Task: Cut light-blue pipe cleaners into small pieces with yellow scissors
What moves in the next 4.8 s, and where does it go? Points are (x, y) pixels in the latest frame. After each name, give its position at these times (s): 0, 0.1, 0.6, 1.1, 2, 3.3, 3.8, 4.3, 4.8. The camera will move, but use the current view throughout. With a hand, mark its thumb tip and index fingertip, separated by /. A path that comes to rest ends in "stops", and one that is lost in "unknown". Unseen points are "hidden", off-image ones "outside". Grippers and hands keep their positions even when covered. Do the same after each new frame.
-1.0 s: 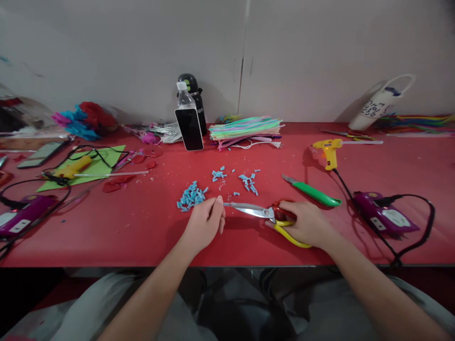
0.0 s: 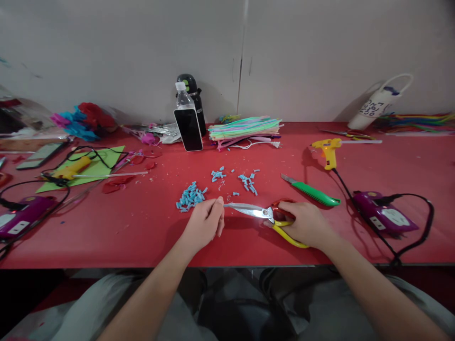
yellow and red handled scissors: (271, 217) (271, 217) (271, 217) (273, 212) (280, 204) (281, 199) (276, 205) (273, 210) (273, 212)
left hand: (224, 200)/(220, 227) (224, 200)/(220, 227) (225, 200)/(220, 228) (222, 199)/(221, 221) (208, 188)/(208, 189) (239, 179)/(241, 181) (222, 202)/(223, 199) (223, 203)/(224, 203) (220, 200)/(222, 202)
right hand: (269, 222)/(288, 221) (268, 222)/(288, 220) (268, 222)/(287, 221) (270, 219)/(286, 218) (272, 213)/(289, 214) (274, 206)/(288, 208) (276, 211)/(281, 208) (277, 215)/(279, 209) (277, 217)/(283, 214)

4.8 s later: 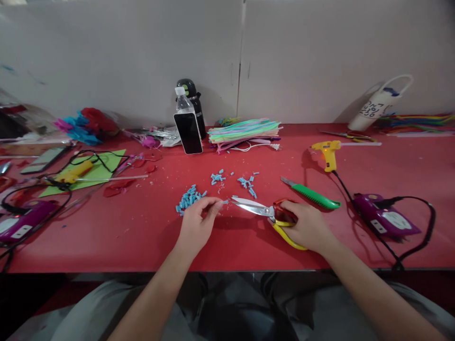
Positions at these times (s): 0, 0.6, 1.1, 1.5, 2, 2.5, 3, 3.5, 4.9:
yellow and red handled scissors: (273, 215) (272, 216) (259, 214) (259, 214) (260, 215) (262, 213) (272, 207) (273, 215) (272, 217)
light-blue pipe cleaner piece: (225, 202) (224, 201) (217, 192) (220, 192) (222, 194) (224, 192) (225, 197) (227, 201) (229, 201)
left hand: (219, 204)/(221, 206) (219, 199)/(220, 211) (215, 192)/(219, 203) (218, 193)/(222, 204) (219, 194)/(222, 210) (220, 191)/(223, 206) (221, 195)/(223, 208) (223, 200)/(222, 212) (225, 201)/(224, 212)
right hand: (276, 220)/(282, 218) (270, 221)/(281, 217) (255, 223)/(269, 221) (255, 220)/(272, 222) (266, 220)/(271, 215) (265, 217)/(272, 220) (269, 213)/(283, 214) (271, 223)/(284, 222) (275, 223)/(285, 224)

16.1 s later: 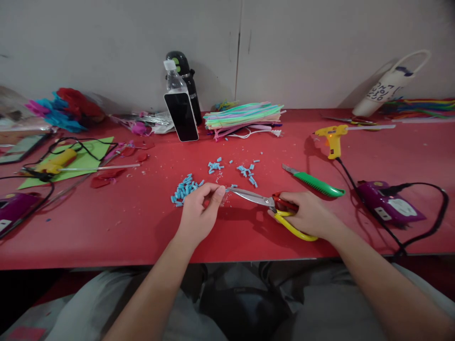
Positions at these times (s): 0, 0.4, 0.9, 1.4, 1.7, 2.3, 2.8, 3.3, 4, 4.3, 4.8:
yellow and red handled scissors: (273, 206) (273, 206) (274, 205) (274, 207) (273, 205) (273, 205) (274, 206) (275, 203) (289, 187) (286, 187) (283, 188)
light-blue pipe cleaner piece: (228, 189) (229, 190) (228, 190) (228, 191) (228, 189) (227, 190) (228, 189) (212, 186) hidden hidden hidden
left hand: (223, 191)/(224, 198) (224, 191)/(225, 198) (223, 191)/(225, 198) (223, 190)/(222, 200) (222, 190)/(224, 200) (222, 190)/(224, 200) (222, 190)/(223, 199) (210, 187)/(210, 190) (240, 175)/(241, 176) (245, 174)/(247, 171) (239, 174)/(243, 174)
right hand: (276, 213)/(290, 212) (276, 213)/(291, 213) (275, 213)/(290, 212) (275, 214)/(291, 212) (277, 212)/(289, 212) (276, 212)/(288, 212) (275, 213)/(290, 212) (275, 209)/(291, 211) (278, 194)/(304, 199) (278, 196)/(298, 200) (277, 197)/(293, 200)

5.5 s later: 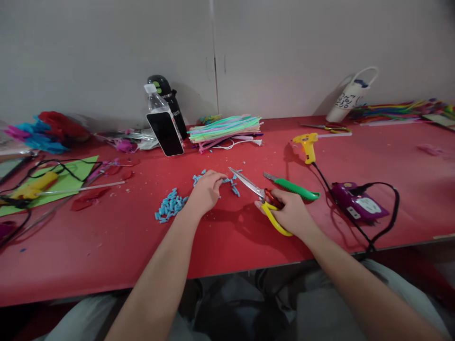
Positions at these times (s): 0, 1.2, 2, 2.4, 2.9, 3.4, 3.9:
tiny light-blue pipe cleaner piece: (226, 180) (222, 197) (187, 170) (171, 157) stops
left hand: (221, 180)/(227, 179) (222, 195)/(220, 200) (192, 165)/(191, 167) (196, 167)/(196, 163) (221, 180)/(226, 178) (217, 177)/(222, 176) (223, 178)/(224, 178)

